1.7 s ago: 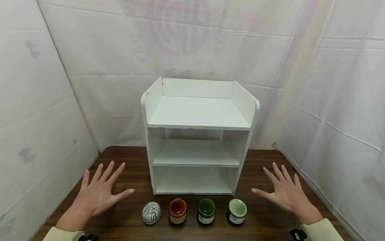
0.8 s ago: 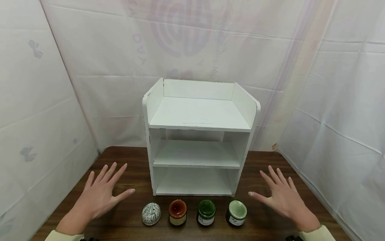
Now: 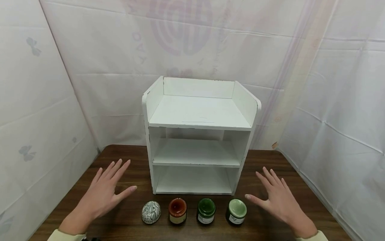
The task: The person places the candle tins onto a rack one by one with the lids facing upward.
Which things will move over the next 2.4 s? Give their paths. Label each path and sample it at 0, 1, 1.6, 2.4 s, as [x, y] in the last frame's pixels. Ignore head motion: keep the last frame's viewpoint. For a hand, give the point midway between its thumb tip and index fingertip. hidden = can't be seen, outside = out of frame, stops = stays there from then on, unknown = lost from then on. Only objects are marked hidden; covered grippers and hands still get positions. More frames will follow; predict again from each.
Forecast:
left hand: [127, 174] [132, 162] [143, 153] [146, 148]
right hand: [248, 185] [240, 190] [236, 194] [231, 202]

